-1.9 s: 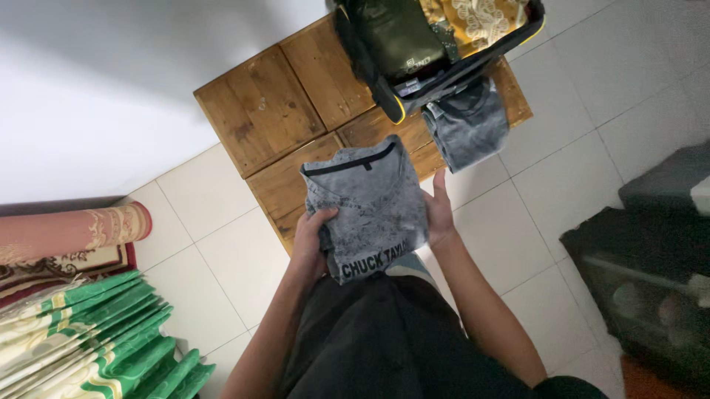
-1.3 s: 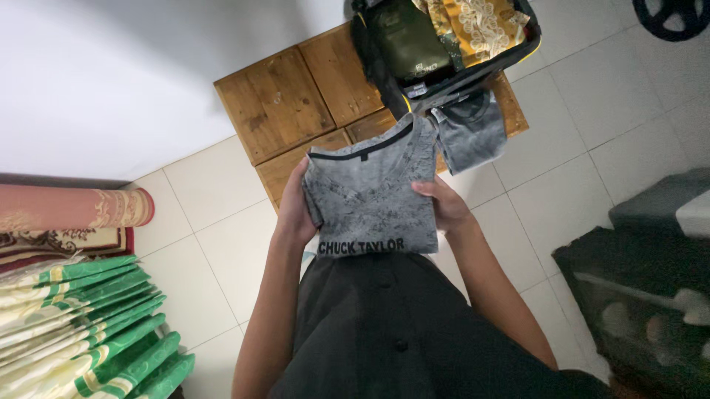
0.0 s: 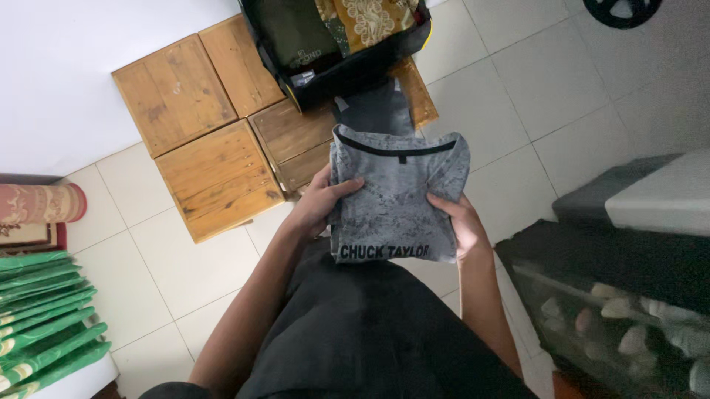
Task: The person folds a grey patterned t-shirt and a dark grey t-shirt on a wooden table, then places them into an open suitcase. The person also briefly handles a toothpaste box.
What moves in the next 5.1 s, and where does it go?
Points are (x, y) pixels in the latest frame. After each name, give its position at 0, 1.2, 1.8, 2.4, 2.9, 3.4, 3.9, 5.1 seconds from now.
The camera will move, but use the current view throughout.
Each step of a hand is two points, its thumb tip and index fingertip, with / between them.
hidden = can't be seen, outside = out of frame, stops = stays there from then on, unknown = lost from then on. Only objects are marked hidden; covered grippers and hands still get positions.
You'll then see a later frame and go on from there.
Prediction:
grey patterned Chuck Taylor t-shirt: (396, 199) outside outside outside (292, 9) (307, 15) (301, 7) (305, 11)
left hand: (359, 180)/(361, 162) outside outside outside (292, 1)/outside (294, 15)/(275, 0) outside (354, 85)/(341, 67)
right hand: (430, 194)/(425, 178) outside outside outside outside outside outside (363, 32)/(367, 25)

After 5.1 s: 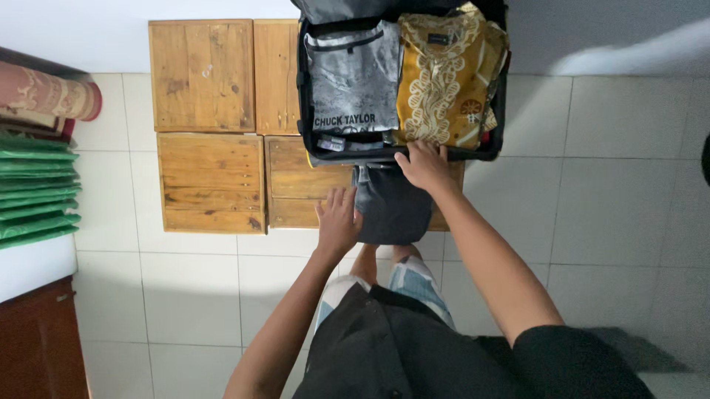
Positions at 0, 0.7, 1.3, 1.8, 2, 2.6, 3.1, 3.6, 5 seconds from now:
dark grey shirt with elbow patches: (393, 205) (393, 205) (393, 205) (393, 205) (393, 205) (393, 205) (389, 203) (390, 206) (294, 292)
toothpaste box: (332, 143) (332, 143) (349, 144) (350, 149) (351, 150) (357, 146) (337, 146) stops
left hand: (357, 214)/(353, 187) (354, 177)/(345, 157) (344, 146)/(331, 148) (345, 151)/(334, 146) (346, 151)/(336, 145) (345, 144)/(336, 146) (349, 207)/(337, 174) (367, 223)/(365, 229) (253, 333)/(268, 279)
right hand: (400, 153)/(411, 142) (409, 218)/(422, 206) (363, 142)/(369, 146) (359, 147)/(364, 154) (359, 145)/(364, 152) (357, 160)/(360, 147) (396, 214)/(428, 204) (400, 215)/(406, 205) (321, 299)/(295, 278)

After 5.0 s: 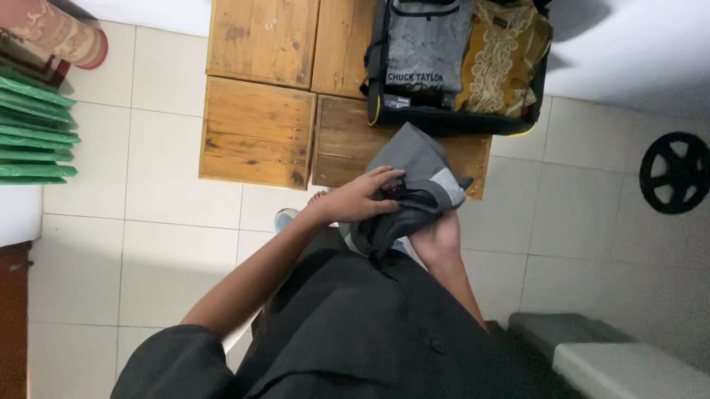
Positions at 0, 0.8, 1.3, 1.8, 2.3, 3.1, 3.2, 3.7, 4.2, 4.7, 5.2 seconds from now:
dark grey shirt with elbow patches: (413, 188) (401, 210) (338, 185) (370, 179) (386, 175) (401, 222) (403, 223) (433, 260) (410, 237) (383, 239) (282, 195)
left hand: (399, 205)/(403, 165) (359, 187)/(368, 176) (360, 227)/(361, 214) (317, 196)/(320, 183) (282, 136)/(286, 132) (372, 145)/(378, 139) (388, 141)/(392, 135) (403, 233)/(402, 207) (359, 186)/(364, 169) (302, 194)/(297, 186) (123, 181)/(123, 175)
right hand: (448, 187)/(419, 171) (439, 218)/(431, 205) (360, 227)/(372, 191) (361, 200)/(371, 185) (427, 182)/(443, 175) (529, 290)/(537, 276) (527, 308)/(542, 294) (531, 320)/(537, 306) (498, 325)/(493, 314) (480, 315)/(471, 301) (417, 216)/(414, 220)

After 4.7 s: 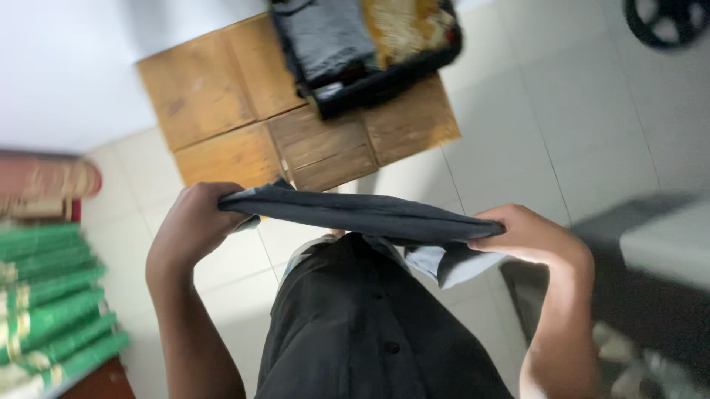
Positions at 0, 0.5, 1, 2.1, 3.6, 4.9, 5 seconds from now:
dark grey shirt with elbow patches: (364, 219) (235, 221) (169, 96) (216, 108) (233, 86) (240, 109) (234, 107)
left hand: (247, 214)/(243, 209) (116, 271)/(117, 266) (79, 90)/(49, 67) (193, 111)/(179, 97) (232, 53)/(234, 34) (253, 11)/(261, 18) (231, 14)/(244, 24)
right hand: (476, 247)/(466, 237) (376, 184)/(378, 189) (238, 20)/outside (262, 104)/(268, 92) (289, 98)/(297, 100) (310, 163)/(312, 162) (295, 173)/(297, 174)

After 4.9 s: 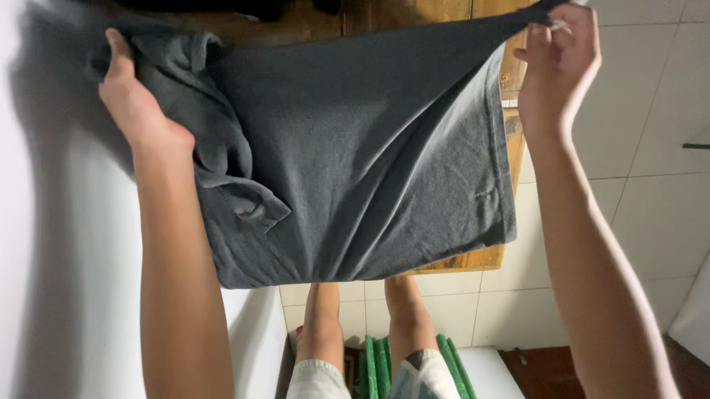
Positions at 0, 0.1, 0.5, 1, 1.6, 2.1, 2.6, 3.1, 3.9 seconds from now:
dark grey shirt with elbow patches: (349, 161) (351, 171) (359, 192) (358, 131) (365, 143) (385, 159) (370, 161) (356, 182) (351, 195)
left hand: (114, 44)/(136, 44) (120, 103)/(150, 84) (264, 193)/(241, 182) (176, 69)/(178, 60) (291, 184)/(250, 166) (275, 134)/(238, 139) (175, 95)/(195, 125) (216, 210)/(234, 225) (244, 255)/(234, 258)
right hand: (538, 29)/(543, 21) (547, 78)/(557, 74) (455, 166)/(482, 147) (518, 71)/(529, 55) (505, 188)/(545, 177) (518, 146)/(550, 119) (539, 5)/(529, 20) (504, 166)/(524, 157) (507, 194)/(534, 172)

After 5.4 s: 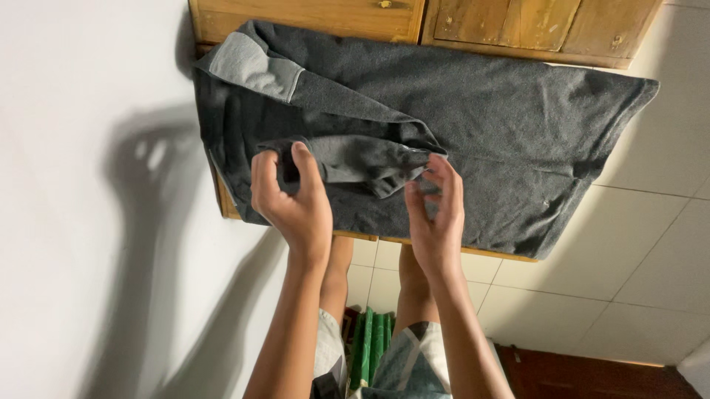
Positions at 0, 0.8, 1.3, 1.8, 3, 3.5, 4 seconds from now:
dark grey shirt with elbow patches: (410, 150) (448, 145) (458, 127) (447, 133) (430, 136) (416, 132) (430, 140)
left hand: (308, 144)/(308, 158) (350, 114)/(342, 83) (315, 22)/(304, 18) (320, 29)/(289, 6) (296, 61)/(251, 33) (251, 3)/(237, 5) (383, 76)/(349, 37)
right hand: (416, 188)/(434, 154) (574, 275)/(549, 210) (682, 126)/(664, 129) (649, 142)/(650, 152) (525, 123)/(560, 92) (477, 120)/(500, 87) (483, 125)/(506, 91)

